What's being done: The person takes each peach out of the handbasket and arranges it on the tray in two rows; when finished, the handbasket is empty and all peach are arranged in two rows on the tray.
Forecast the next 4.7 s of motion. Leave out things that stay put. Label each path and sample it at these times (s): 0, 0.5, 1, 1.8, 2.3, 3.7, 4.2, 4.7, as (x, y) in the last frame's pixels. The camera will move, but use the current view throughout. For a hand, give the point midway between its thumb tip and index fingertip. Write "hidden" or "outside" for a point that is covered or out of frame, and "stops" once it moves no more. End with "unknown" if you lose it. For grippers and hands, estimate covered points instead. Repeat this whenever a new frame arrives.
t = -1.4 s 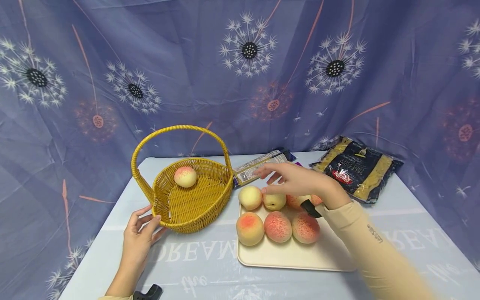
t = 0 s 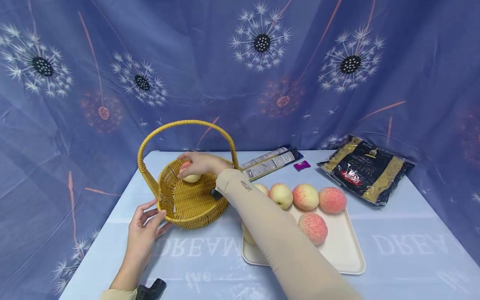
yellow and pink peach: (191, 172) (190, 173) (188, 183) (187, 183) (190, 172) (254, 167) (292, 180) (328, 198)
right hand: (176, 167) (180, 171) (181, 181) (178, 181) (183, 169) (253, 162) (293, 175) (332, 193)

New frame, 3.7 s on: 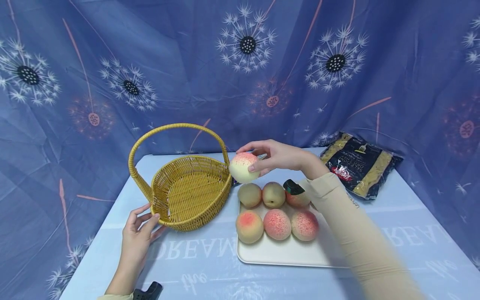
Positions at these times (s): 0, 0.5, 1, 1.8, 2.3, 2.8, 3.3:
yellow and pink peach: (245, 167) (282, 178) (319, 195) (339, 217) (336, 223) (334, 227) (334, 227)
right hand: (243, 162) (282, 174) (321, 190) (342, 213) (338, 219) (334, 224) (333, 223)

